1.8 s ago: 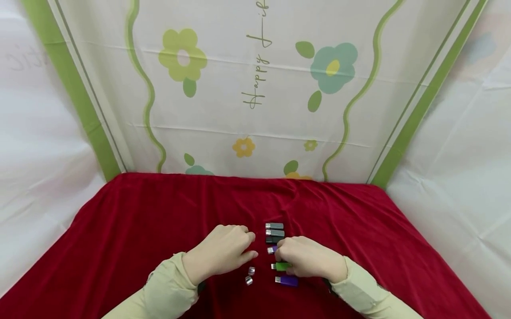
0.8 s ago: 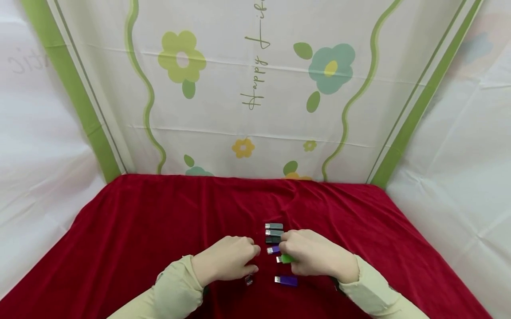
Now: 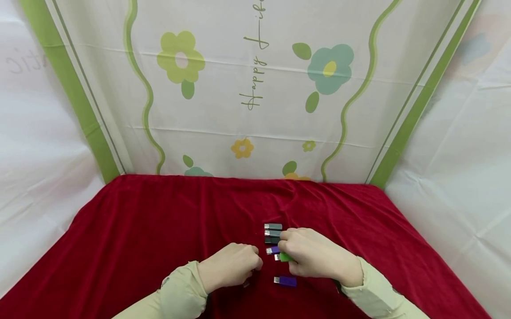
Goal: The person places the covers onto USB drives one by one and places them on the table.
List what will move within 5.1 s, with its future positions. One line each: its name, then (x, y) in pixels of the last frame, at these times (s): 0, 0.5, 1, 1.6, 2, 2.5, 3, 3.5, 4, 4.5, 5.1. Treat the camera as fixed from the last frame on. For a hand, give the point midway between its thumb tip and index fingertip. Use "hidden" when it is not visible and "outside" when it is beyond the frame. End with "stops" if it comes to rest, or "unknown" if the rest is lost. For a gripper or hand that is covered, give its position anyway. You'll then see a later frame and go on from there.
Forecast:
green USB drive: (284, 257) (285, 256) (284, 259) (285, 258) (286, 257) (286, 256) (290, 237) (275, 218) (272, 216) stops
clear USB cap: hidden hidden hidden hidden hidden hidden hidden (245, 207) (252, 212) (255, 213) (257, 215)
left hand: (247, 277) (247, 275) (247, 274) (249, 272) (248, 273) (250, 271) (252, 238) (247, 210) (254, 214) (255, 216) (257, 220)
right hand: (295, 261) (296, 260) (294, 262) (296, 261) (297, 260) (299, 260) (296, 242) (276, 226) (273, 223) stops

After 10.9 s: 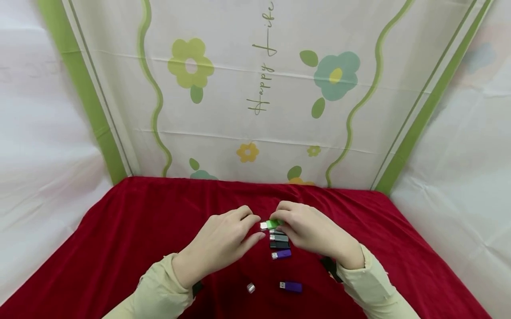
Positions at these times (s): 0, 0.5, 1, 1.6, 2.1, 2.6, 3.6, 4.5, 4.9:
green USB drive: (272, 224) (280, 245) (283, 258) stops
purple USB drive: (291, 286) (291, 286) (291, 286) (291, 286) (291, 286) (291, 286) (289, 286) (304, 248) (307, 247)
clear USB cap: (263, 225) (273, 246) (277, 260) stops
left hand: (259, 232) (253, 234) (251, 241) (251, 245) (251, 248) (252, 249) (252, 252) (253, 276) (253, 301)
right hand: (276, 228) (286, 250) (290, 263) (287, 265) (287, 265) (289, 288) (296, 292) (301, 255) (305, 252)

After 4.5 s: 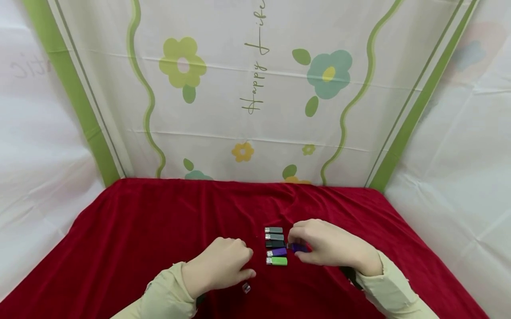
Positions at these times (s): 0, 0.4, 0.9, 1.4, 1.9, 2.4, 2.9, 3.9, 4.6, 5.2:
purple USB drive: (298, 247) (300, 246) (299, 245) (298, 246) (299, 246) (292, 235) (279, 222) (275, 218) stops
clear USB cap: (247, 288) hidden hidden hidden hidden hidden (251, 219) (254, 220) (256, 221) (261, 223)
left hand: (247, 276) (247, 302) (245, 295) (243, 292) (245, 288) (254, 237) (253, 224) (257, 224) (259, 226) (261, 228)
right hand: (295, 254) (299, 251) (297, 251) (297, 252) (297, 251) (290, 239) (276, 228) (272, 223) (270, 224) (269, 226)

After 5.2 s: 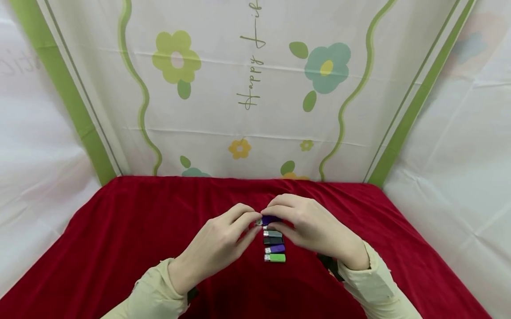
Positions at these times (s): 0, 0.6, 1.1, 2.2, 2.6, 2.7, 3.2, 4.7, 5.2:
purple USB drive: (270, 220) (270, 218) (270, 218) (269, 220) (269, 220) (269, 220) (267, 221) (270, 222) (280, 225)
clear USB cap: (259, 222) (259, 220) (259, 219) (260, 220) (260, 220) (260, 220) (258, 221) (259, 224) (271, 226)

